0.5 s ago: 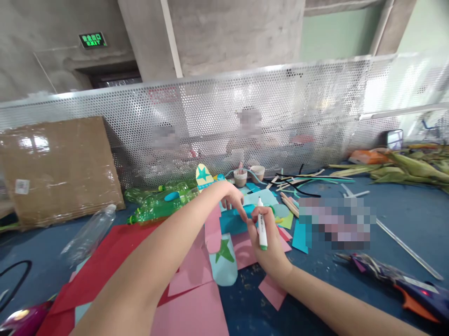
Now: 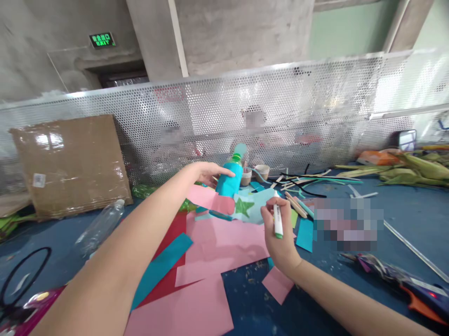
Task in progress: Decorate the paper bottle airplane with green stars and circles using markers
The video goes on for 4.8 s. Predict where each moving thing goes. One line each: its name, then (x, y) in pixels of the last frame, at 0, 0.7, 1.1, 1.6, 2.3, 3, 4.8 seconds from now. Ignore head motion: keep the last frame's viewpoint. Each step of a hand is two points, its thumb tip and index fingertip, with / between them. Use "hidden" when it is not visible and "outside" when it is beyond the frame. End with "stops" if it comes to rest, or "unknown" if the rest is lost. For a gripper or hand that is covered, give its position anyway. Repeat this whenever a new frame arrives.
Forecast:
blue bottle airplane with pink tail: (229, 187) (217, 193) (221, 199) (222, 219) stops
white marker with green end: (278, 217) (262, 217) (269, 211) (263, 217) (266, 239) (266, 240) (262, 239)
left hand: (235, 180)/(234, 176) (210, 179)/(213, 192) (203, 191)/(208, 210) (235, 230)/(226, 212) (236, 212)/(226, 209) (237, 232)/(223, 256) (243, 232)/(241, 238)
right hand: (264, 209)/(269, 209) (241, 217)/(256, 208) (251, 205)/(259, 206) (249, 214)/(258, 215) (252, 235)/(254, 239) (250, 235)/(257, 237) (248, 233)/(259, 238)

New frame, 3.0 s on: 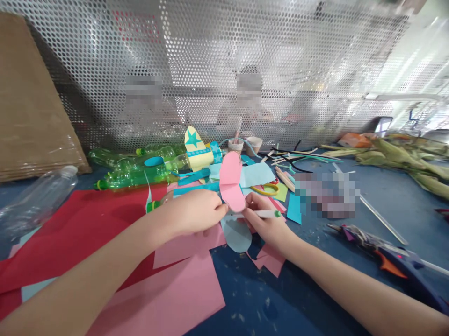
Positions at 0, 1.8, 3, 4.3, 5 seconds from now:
left hand: (227, 207)/(209, 234) (234, 207)/(228, 213) (237, 205)/(219, 229) (243, 198)/(216, 230) (240, 202)/(215, 234)
right hand: (241, 211)/(248, 212) (239, 208)/(250, 213) (251, 205)/(260, 211) (241, 213)/(251, 217) (242, 207)/(251, 214)

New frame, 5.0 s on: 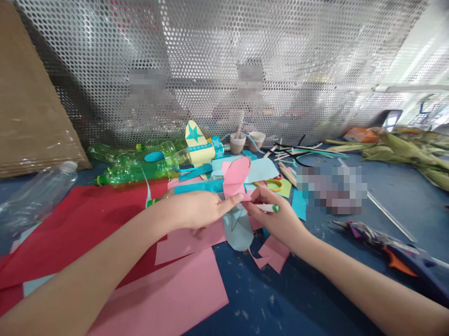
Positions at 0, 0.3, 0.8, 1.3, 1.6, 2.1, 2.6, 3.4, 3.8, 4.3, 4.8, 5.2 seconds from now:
white marker with green end: (260, 207) (262, 208) (268, 209) (268, 206) (258, 209) (260, 209) (254, 211) (264, 208) (269, 208) stops
left hand: (243, 198)/(217, 231) (243, 198)/(218, 232) (244, 195)/(221, 226) (244, 197)/(220, 229) (243, 199)/(219, 224) (234, 217)/(212, 236) (244, 195)/(219, 222) (243, 197)/(216, 231) (244, 197)/(215, 236) (244, 198)/(212, 240) (242, 197)/(214, 237) (244, 196)/(211, 240)
right hand: (245, 203)/(254, 210) (247, 205)/(257, 210) (255, 208)/(265, 212) (255, 205)/(262, 208) (244, 207)/(251, 212) (244, 207)/(251, 213) (238, 208)/(245, 215) (249, 210)/(257, 215) (256, 210)/(265, 215) stops

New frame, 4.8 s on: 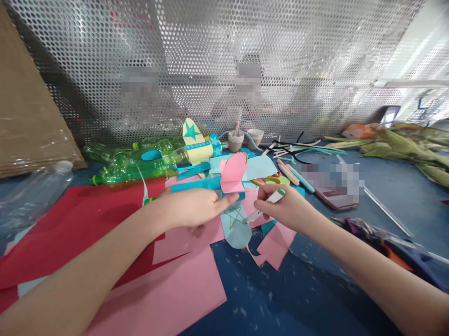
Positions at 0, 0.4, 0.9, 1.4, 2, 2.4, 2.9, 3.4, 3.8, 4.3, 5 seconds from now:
white marker with green end: (267, 204) (267, 205) (263, 198) (259, 199) stops
left hand: (239, 195)/(211, 236) (242, 194)/(209, 239) (240, 195)/(215, 226) (239, 193)/(208, 231) (240, 193)/(203, 236) (240, 194)/(203, 236) (240, 193)/(206, 237) (241, 192)/(205, 236) (242, 192)/(211, 232) stops
right hand: (255, 204)/(264, 209) (256, 205)/(265, 209) (252, 190)/(258, 200) (245, 193)/(252, 201) stops

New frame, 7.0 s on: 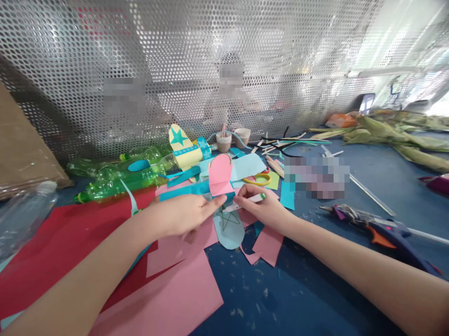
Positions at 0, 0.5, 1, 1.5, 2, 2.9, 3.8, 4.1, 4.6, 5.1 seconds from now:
left hand: (228, 195)/(197, 245) (227, 197)/(198, 245) (227, 197)/(203, 240) (227, 196)/(207, 230) (227, 195)/(206, 231) (228, 196)/(202, 239) (228, 194)/(207, 228) (230, 193)/(204, 237) (229, 194)/(205, 238) (229, 193)/(207, 229)

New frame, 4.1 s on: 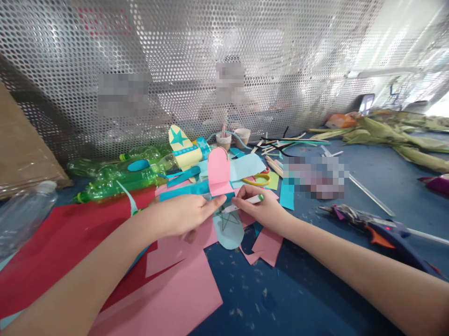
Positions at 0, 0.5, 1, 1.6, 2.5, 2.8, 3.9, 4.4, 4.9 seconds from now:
left hand: (229, 193)/(204, 237) (228, 194)/(204, 238) (229, 193)/(207, 229) (229, 193)/(208, 227) (228, 195)/(209, 221) (227, 196)/(206, 231) (228, 195)/(204, 235) stops

